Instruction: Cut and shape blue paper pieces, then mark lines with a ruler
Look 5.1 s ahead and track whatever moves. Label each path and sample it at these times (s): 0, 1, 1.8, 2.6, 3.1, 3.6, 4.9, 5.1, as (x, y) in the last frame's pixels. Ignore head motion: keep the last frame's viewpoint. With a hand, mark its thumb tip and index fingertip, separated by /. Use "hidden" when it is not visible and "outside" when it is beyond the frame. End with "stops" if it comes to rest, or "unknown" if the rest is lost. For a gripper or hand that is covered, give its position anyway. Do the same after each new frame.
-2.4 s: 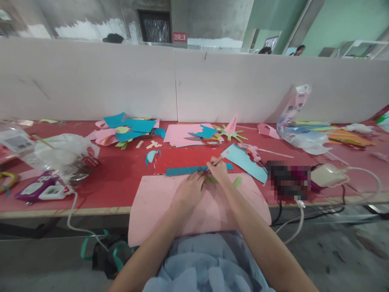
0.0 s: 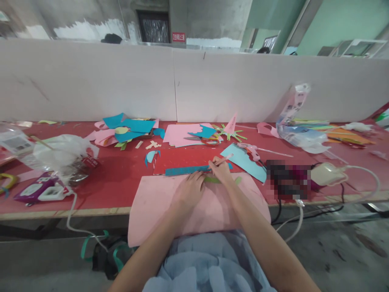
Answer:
pink pencil: (221, 161) (221, 161) (222, 161) (226, 161) (229, 160) (227, 161) (224, 161) (224, 160)
right hand: (209, 162)/(214, 167) (211, 162)/(215, 167) (212, 162)/(215, 166) (217, 160)/(219, 164) (220, 157)/(221, 162) (217, 157)/(218, 163) (211, 160)/(215, 165) (211, 159)/(215, 165)

